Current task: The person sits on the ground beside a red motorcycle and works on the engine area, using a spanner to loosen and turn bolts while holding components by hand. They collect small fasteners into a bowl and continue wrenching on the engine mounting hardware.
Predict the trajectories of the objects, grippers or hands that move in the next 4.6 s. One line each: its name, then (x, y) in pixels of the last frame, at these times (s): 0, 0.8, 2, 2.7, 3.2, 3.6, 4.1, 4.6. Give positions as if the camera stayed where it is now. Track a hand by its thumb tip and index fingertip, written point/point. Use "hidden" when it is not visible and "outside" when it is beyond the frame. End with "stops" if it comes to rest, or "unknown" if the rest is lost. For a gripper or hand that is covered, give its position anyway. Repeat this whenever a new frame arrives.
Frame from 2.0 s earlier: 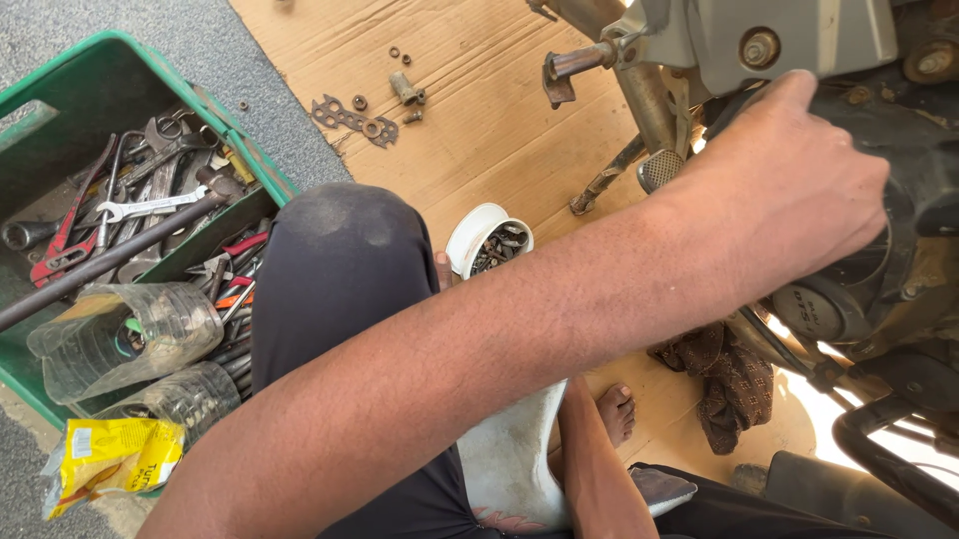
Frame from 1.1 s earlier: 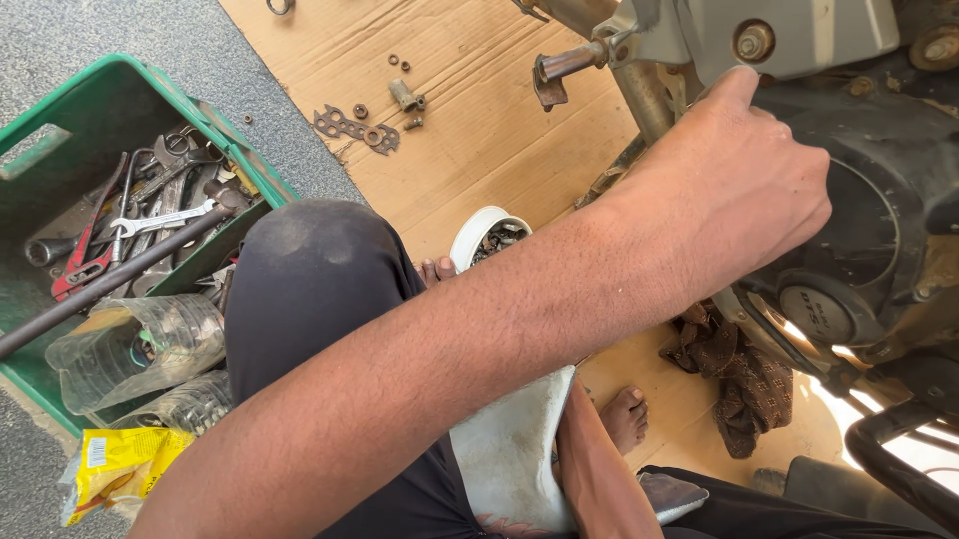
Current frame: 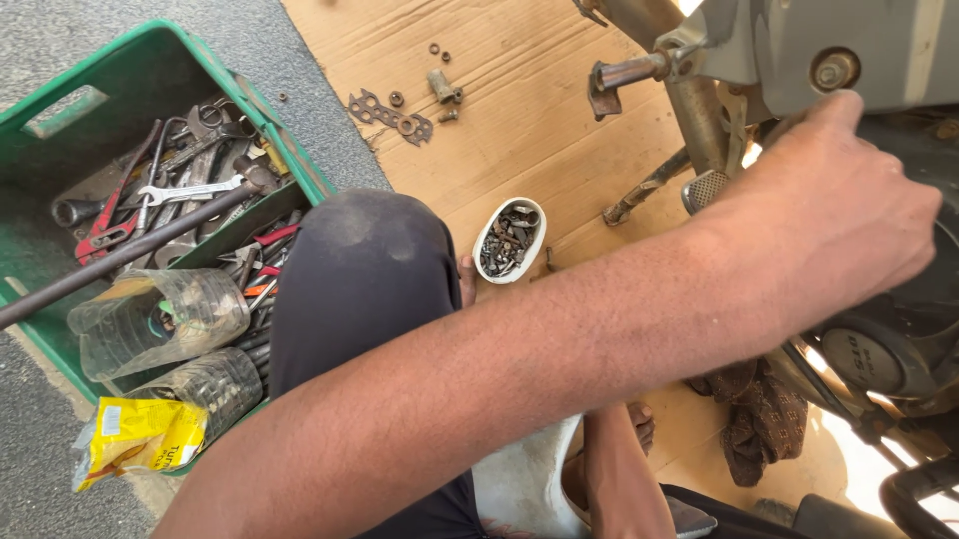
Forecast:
small open-end spanner: hidden hidden hidden (915, 483) outside outside outside outside
small steel bolt: hidden hidden hidden hidden hidden outside (952, 532) hidden
left hand: (823, 261)/(803, 268) (775, 253)/(799, 228) (786, 289)/(766, 298) (948, 397)/(958, 385) outside outside outside (886, 528)/(892, 473)
right hand: (669, 410)/(670, 394) (587, 261)/(588, 253) (611, 230)/(614, 230) (944, 387)/(902, 369) outside outside/(921, 480) outside/(922, 475) (930, 477)/(855, 447)

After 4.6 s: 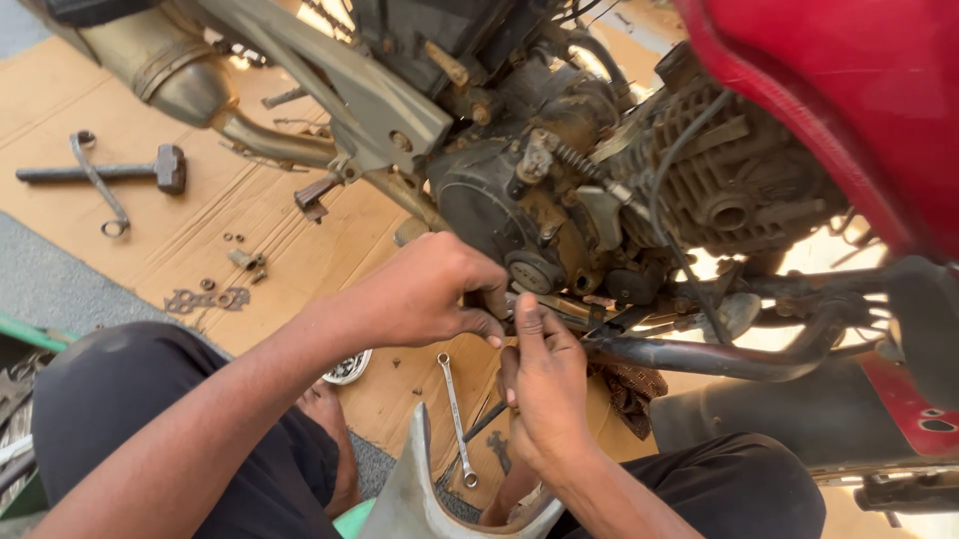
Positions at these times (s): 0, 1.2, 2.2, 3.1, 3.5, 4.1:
small open-end spanner: (512, 398) (559, 365) (567, 392) (562, 395) (542, 402) hidden
left hand: (498, 342)/(487, 309) (466, 364)/(481, 354) (542, 321)/(525, 324) (549, 336)/(553, 320) (535, 421)/(525, 430) (523, 393)/(482, 389)
right hand: (528, 303)/(503, 310) (558, 297)/(558, 302) (588, 320)/(575, 331) (578, 322)/(569, 334) (567, 326)/(560, 326) (516, 390)/(504, 391)

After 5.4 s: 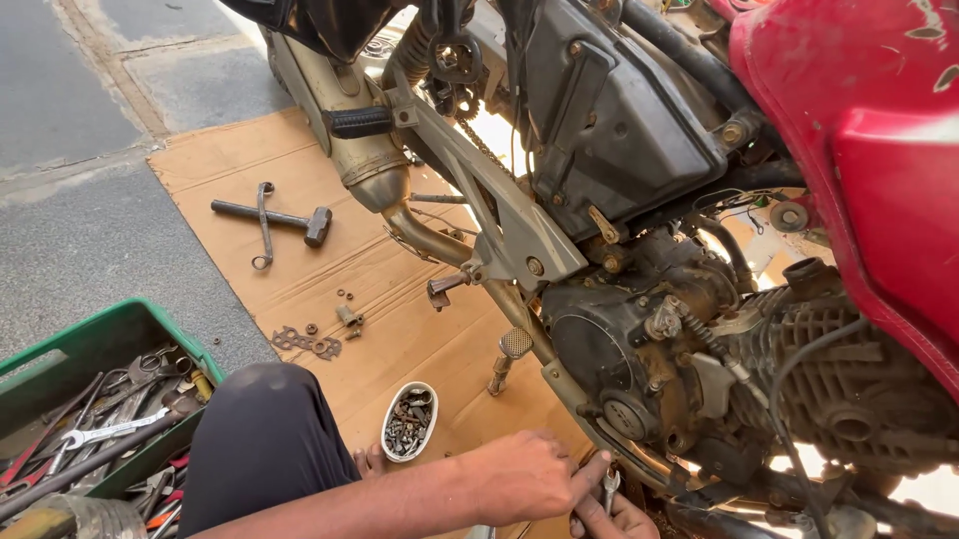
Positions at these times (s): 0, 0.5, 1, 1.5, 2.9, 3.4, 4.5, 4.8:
small open-end spanner: (607, 506) (622, 516) (616, 530) (613, 533) (602, 522) (602, 518) (644, 404) (647, 392)
small steel bolt: hidden (588, 481) (596, 487) hidden (652, 329) (650, 319) (646, 320) (640, 320)
left hand: (559, 492)/(599, 452) (606, 517)/(661, 412) outside/(666, 447) (604, 523)/(627, 482) (637, 321)/(646, 305) (636, 313)/(638, 301) (640, 326)/(644, 308) (635, 321)/(632, 312)
right hand: (582, 496)/(573, 501) (600, 488)/(585, 482) (596, 488)/(591, 473) (591, 500)/(586, 494) (609, 458)/(593, 471) (609, 458)/(592, 472) (658, 358)/(658, 343) (663, 346)/(657, 335)

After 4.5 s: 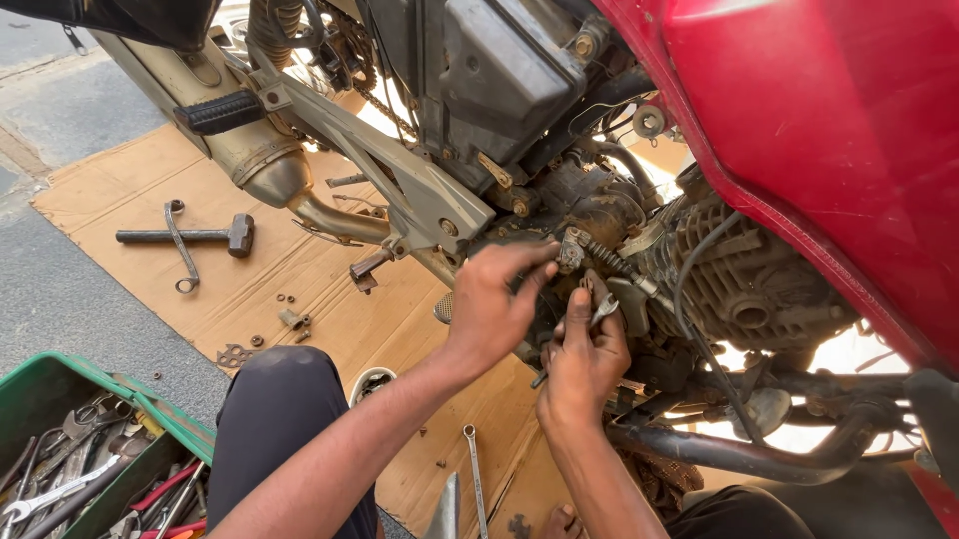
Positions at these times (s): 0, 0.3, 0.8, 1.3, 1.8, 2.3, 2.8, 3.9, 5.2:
small steel bolt: (556, 259) (554, 261) (555, 270) (556, 280) (556, 277) (557, 273) (557, 266) (558, 275) (556, 280)
left hand: (551, 267)/(553, 247) (548, 263)/(544, 254) (558, 274)/(550, 266) (546, 278)/(536, 265) (538, 284)/(546, 264) (551, 273)/(546, 265) (553, 266)/(546, 257) (549, 277)/(541, 264) (544, 288)/(547, 272)
right hand: (580, 295)/(580, 280) (582, 281)/(579, 272) (594, 278)/(589, 289) (576, 292)/(568, 294) (583, 290)/(574, 279) (586, 290)/(579, 274) (584, 290)/(577, 277) (577, 290)/(574, 273) (592, 290)/(580, 293)

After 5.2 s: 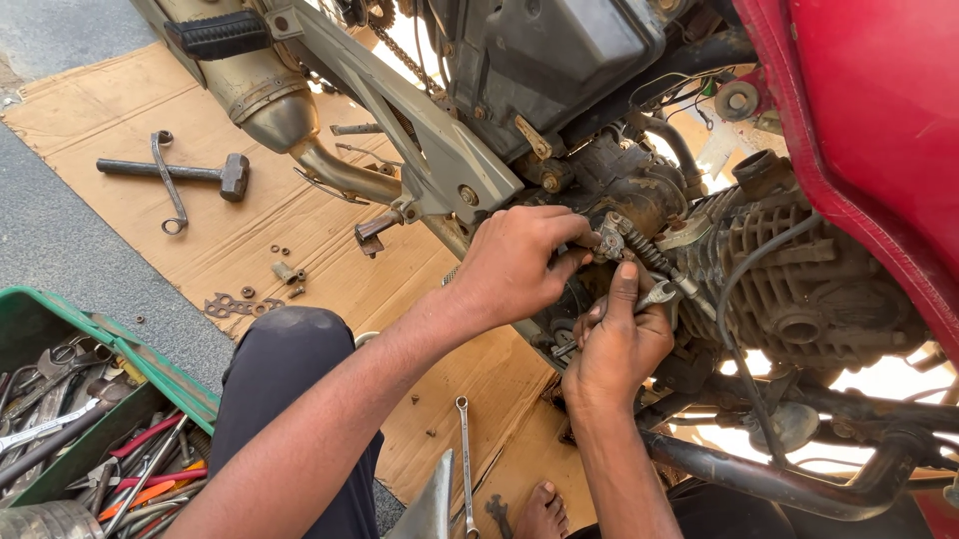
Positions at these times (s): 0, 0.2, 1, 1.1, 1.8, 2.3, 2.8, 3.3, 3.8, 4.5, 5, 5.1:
small open-end spanner: (616, 320) (622, 319) (609, 325) (606, 327) (640, 325) (631, 323) stops
left hand: (581, 259)/(586, 243) (576, 261)/(585, 242) (575, 261)/(585, 240) (599, 264)/(595, 233) (608, 266)/(620, 246) (600, 243)/(592, 225) (589, 253)/(580, 243) (574, 248)/(585, 241) (589, 252)/(581, 242) (595, 245)/(569, 244) (562, 256)/(582, 241) (576, 250)/(584, 240)
right hand: (628, 266)/(613, 269) (626, 261)/(618, 262) (636, 265)/(618, 291) (635, 265)/(614, 287) (629, 269)/(637, 251) (613, 267)/(626, 255) stops

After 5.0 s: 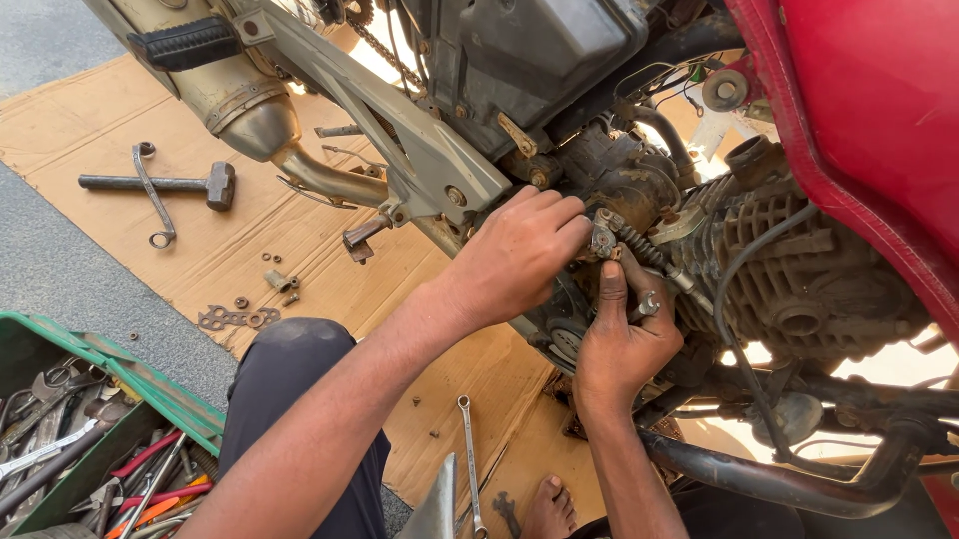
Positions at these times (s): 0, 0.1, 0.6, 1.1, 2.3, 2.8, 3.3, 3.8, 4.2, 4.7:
small open-end spanner: (620, 320) (622, 321) (620, 319) (620, 321) (612, 324) (606, 323) stops
left hand: (550, 255)/(570, 238) (564, 248)/(571, 238) (584, 255)/(565, 241) (574, 258)/(568, 248) (564, 256)/(566, 254) (579, 254)/(567, 247) (557, 252)/(564, 252) (568, 258)/(569, 258) (584, 253)/(570, 241) (573, 249)/(566, 236)
right hand: (609, 264)/(618, 253) (613, 265)/(617, 254) (619, 261)/(617, 254) (623, 260)/(611, 274) (620, 263)/(609, 271) (624, 259)/(609, 290) (613, 268)/(613, 254) (617, 265)/(605, 273) (615, 266)/(602, 264) (618, 265)/(606, 281)

